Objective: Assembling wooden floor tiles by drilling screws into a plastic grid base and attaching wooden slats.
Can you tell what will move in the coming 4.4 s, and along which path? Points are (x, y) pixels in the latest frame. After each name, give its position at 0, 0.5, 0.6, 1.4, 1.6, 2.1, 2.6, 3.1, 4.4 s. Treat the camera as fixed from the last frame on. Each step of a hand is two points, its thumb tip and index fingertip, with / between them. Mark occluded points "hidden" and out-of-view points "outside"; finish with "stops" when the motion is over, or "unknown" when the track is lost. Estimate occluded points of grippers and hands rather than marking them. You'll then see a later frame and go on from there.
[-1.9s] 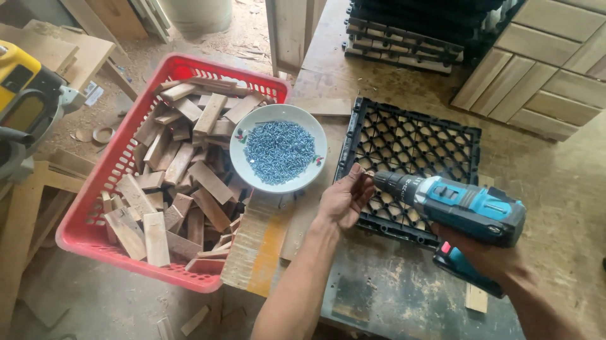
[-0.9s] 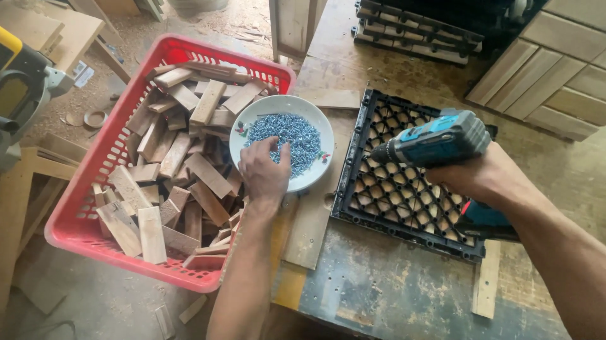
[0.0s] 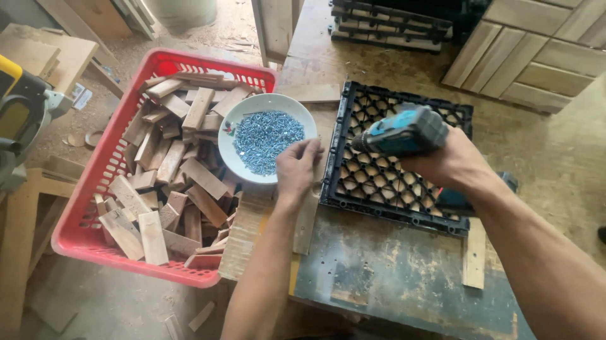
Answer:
teal cordless drill: (405, 133) (507, 191) (507, 193) (470, 140) (448, 131) (466, 123) (479, 138) (467, 144) (426, 120)
small metal screw: hidden (400, 151) (402, 152) (388, 153) (387, 151) (385, 147) (391, 152) hidden hidden
left hand: (318, 143)/(319, 144) (396, 145)/(400, 152) (398, 148)/(403, 155) (339, 152)/(331, 145) (351, 158)/(339, 144) (391, 157)/(384, 144) (395, 154)/(392, 151) (393, 159)/(390, 154) (284, 144)/(267, 133)
right hand: (400, 167)/(414, 149) (474, 209)/(484, 191) (480, 214)/(488, 187) (458, 175)/(464, 171) (452, 175)/(457, 169) (458, 160)/(467, 156) (467, 174)/(472, 170) (461, 176)/(457, 152) (435, 158)/(435, 139)

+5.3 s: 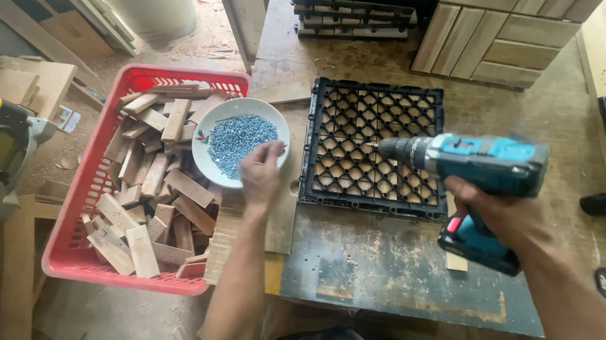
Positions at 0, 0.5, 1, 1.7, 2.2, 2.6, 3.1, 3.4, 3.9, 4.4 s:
teal cordless drill: (481, 164) (473, 198) (473, 224) (426, 160) (406, 141) (416, 158) (512, 196) (517, 203) (490, 150) (449, 132)
small metal screw: hidden (360, 161) (366, 181) hidden hidden hidden hidden hidden hidden hidden
left hand: (283, 146)/(284, 146) (353, 162)/(359, 160) (361, 178)/(367, 182) (275, 150)/(274, 148) (253, 156)/(250, 158) (279, 151)/(276, 144) (390, 150)/(395, 154) (395, 154)/(400, 158) (329, 135)/(333, 139) (248, 144)/(238, 139)
right hand: (450, 184)/(459, 174) (443, 214)/(455, 192) (458, 256)/(447, 187) (409, 185)/(421, 158) (393, 172)/(404, 154) (408, 186)/(415, 157) (473, 212)/(492, 219) (477, 220)/(491, 198) (463, 170)/(479, 150) (428, 157)/(437, 138)

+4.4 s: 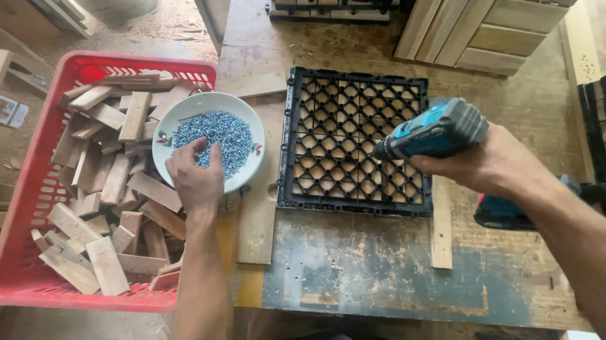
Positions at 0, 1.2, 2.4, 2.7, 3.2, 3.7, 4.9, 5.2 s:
teal cordless drill: (437, 132) (536, 188) (515, 148) (493, 137) (472, 111) (456, 128) (499, 190) (486, 108)
small metal screw: hidden hidden hidden hidden hidden hidden (394, 141) (387, 123)
left hand: (216, 146)/(204, 141) (340, 146)/(344, 142) (353, 137)/(355, 140) (295, 136)/(298, 137) (222, 154)/(198, 145) (207, 149)/(203, 153) (391, 135)/(396, 145) (371, 128)/(361, 116)
right hand: (415, 161)/(424, 138) (492, 203)/(506, 191) (481, 170)/(493, 168) (467, 159)/(480, 149) (448, 141)/(454, 126) (442, 161)/(457, 137) (475, 216)/(485, 163) (457, 135)/(471, 138)

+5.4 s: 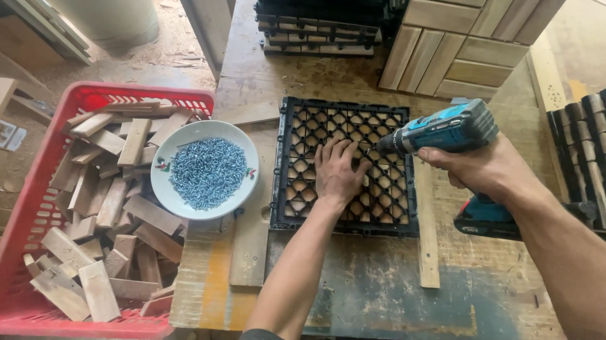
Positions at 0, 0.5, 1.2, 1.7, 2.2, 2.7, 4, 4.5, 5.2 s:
teal cordless drill: (447, 129) (437, 129) (438, 129) (419, 122) (420, 117) (411, 111) (452, 159) (454, 169) (414, 93)
small metal screw: hidden hidden hidden hidden hidden hidden (340, 141) (358, 149) hidden
left hand: (370, 164)/(356, 143) (375, 155)/(367, 152) (373, 154)/(368, 151) (374, 154)/(367, 151) (378, 158)/(359, 140) (381, 168)/(358, 144) (330, 136)/(335, 141) (353, 142)/(358, 151) (359, 151)/(331, 125)
right hand: (422, 155)/(435, 157) (414, 154)/(425, 151) (415, 154)/(423, 156) (404, 159)/(403, 138) (412, 157)/(408, 144) (404, 150)/(407, 139) (419, 183)/(431, 172) (439, 192)/(440, 162) (407, 129)/(407, 117)

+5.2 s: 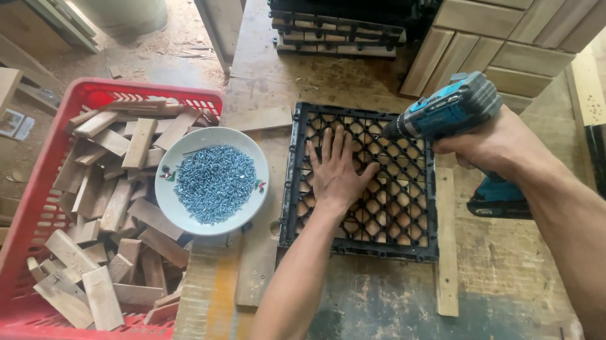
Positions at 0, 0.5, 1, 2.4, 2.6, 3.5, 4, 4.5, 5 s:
teal cordless drill: (449, 110) (428, 102) (422, 117) (460, 243) (481, 205) (419, 129) (398, 114) (403, 142) (450, 213)
left hand: (379, 164)/(348, 134) (364, 162)/(352, 145) (229, 185)/(226, 188) (351, 177)/(354, 183) (343, 168)/(355, 173) (367, 182)/(327, 146) (361, 181)/(333, 150) (233, 185)/(231, 185) (308, 178)/(311, 177)
right hand: (438, 150)/(438, 136) (429, 141)/(431, 133) (430, 155)/(430, 130) (452, 252)/(441, 200) (440, 230)/(449, 206) (413, 169)/(420, 163) (407, 157)/(408, 143) (393, 179)/(417, 159) (403, 239)/(421, 206)

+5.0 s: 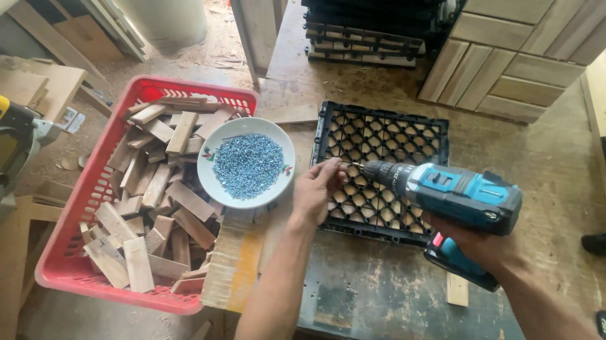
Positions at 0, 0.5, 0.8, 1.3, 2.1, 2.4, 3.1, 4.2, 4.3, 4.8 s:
teal cordless drill: (460, 195) (431, 193) (414, 187) (384, 117) (379, 108) (458, 172) (516, 243) (545, 280) stops
small metal screw: (347, 163) (350, 164) (354, 168) (352, 143) hidden hidden hidden hidden hidden hidden
left hand: (332, 161)/(334, 162) (341, 163)/(349, 167) (345, 166)/(356, 172) (371, 182)/(333, 152) (367, 180)/(335, 152) (364, 178)/(336, 151) (357, 178)/(340, 158) (336, 242)/(333, 182) (323, 238)/(330, 181) (313, 219)/(329, 184)
right hand: (415, 217)/(433, 190) (412, 222)/(413, 178) (426, 215)/(423, 170) (411, 159)/(418, 152) (395, 150)/(404, 129) (427, 194)/(443, 174) (504, 245)/(494, 220) (436, 252)/(437, 206) (421, 252)/(420, 199) (444, 246)/(419, 204)

